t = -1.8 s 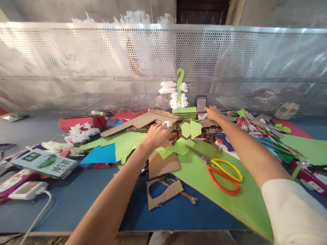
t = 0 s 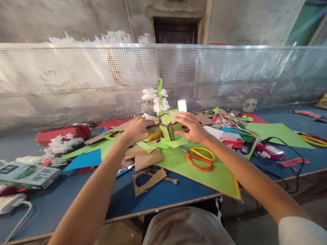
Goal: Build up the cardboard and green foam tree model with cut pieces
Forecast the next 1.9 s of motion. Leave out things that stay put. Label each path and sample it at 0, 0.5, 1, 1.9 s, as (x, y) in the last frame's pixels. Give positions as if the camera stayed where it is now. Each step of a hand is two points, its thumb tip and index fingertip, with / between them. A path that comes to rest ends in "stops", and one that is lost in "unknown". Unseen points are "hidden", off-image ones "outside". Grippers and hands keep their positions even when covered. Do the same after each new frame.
right hand: (175, 132)/(170, 120) (176, 126)/(176, 108) (176, 127)/(178, 117) (177, 141)/(172, 131)

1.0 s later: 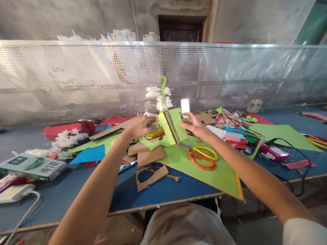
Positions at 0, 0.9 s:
left hand: (159, 126)/(155, 127) (155, 130)/(154, 124)
right hand: (179, 126)/(181, 116) (180, 140)/(175, 130)

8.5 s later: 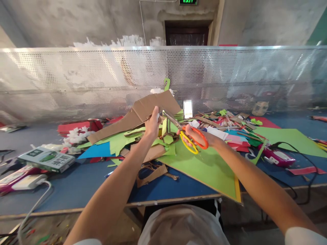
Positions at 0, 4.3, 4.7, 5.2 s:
orange and yellow scissors: (187, 134) (209, 126) (213, 142) (199, 118)
long brown cardboard sheet: (134, 117) (111, 146) stops
small brown cardboard rectangle: hidden (180, 116) (167, 112) (163, 115)
left hand: (158, 104)/(154, 116) (183, 111)/(177, 119) (171, 111)/(166, 114) (166, 112)/(162, 114)
right hand: (181, 126)/(178, 133) (187, 110)/(191, 112) (212, 148)/(210, 138) (197, 126)/(196, 125)

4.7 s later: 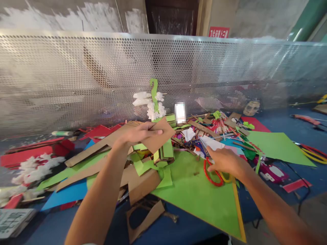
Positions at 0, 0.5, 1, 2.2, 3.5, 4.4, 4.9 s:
orange and yellow scissors: (213, 167) (199, 147) (180, 143) hidden (203, 133) hidden hidden
small brown cardboard rectangle: (159, 135) (153, 135) (152, 134) (153, 136) (156, 136) (167, 147) (165, 132)
left hand: (164, 135)/(158, 135) (157, 132)/(152, 132) (156, 129)/(153, 132) (158, 131)/(153, 134) (162, 132)/(154, 136) (174, 141)/(165, 143) (171, 129)/(164, 133)
right hand: (211, 168)/(208, 154) (195, 150)/(193, 144) (173, 145)/(173, 143) unknown

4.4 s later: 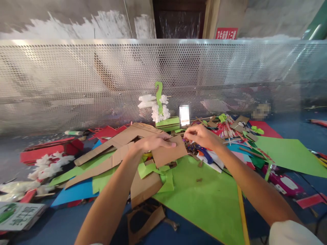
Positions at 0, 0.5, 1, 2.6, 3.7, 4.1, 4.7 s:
small brown cardboard rectangle: (170, 151) (168, 135) (183, 141) (195, 130) (181, 128) (181, 123) (179, 121)
left hand: (177, 145)/(167, 147) (174, 133)/(167, 136) (158, 144)/(157, 140) unknown
right hand: (186, 134)/(187, 139) (185, 132)/(182, 131) (185, 135)/(184, 129) (195, 125)/(192, 122) (181, 123)/(181, 120) (180, 122)/(180, 118) (178, 121)/(177, 117)

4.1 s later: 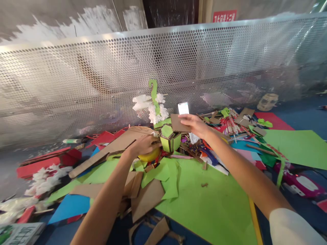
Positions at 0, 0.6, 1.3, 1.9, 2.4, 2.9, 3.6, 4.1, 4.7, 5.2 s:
pink pen: (181, 157) (181, 157) (181, 157) (181, 157) (181, 157) (187, 144) (197, 121) (196, 122) (197, 122) (202, 134)
green paper scrap: (165, 173) (165, 173) (165, 173) (165, 173) (165, 173) (165, 173) (165, 173) (174, 156) (175, 155) (174, 157)
left hand: (160, 145)/(161, 145) (159, 139)/(158, 130) (171, 139)/(172, 127) (172, 138)/(173, 127) stops
right hand: (179, 123)/(178, 118) (177, 121)/(176, 116) (178, 124)/(176, 119) (179, 124)/(178, 121) (202, 133)/(201, 133) (190, 155)/(187, 155) (190, 123)/(193, 123) (188, 124)/(186, 128) (188, 125)/(186, 128) (195, 139)/(189, 141)

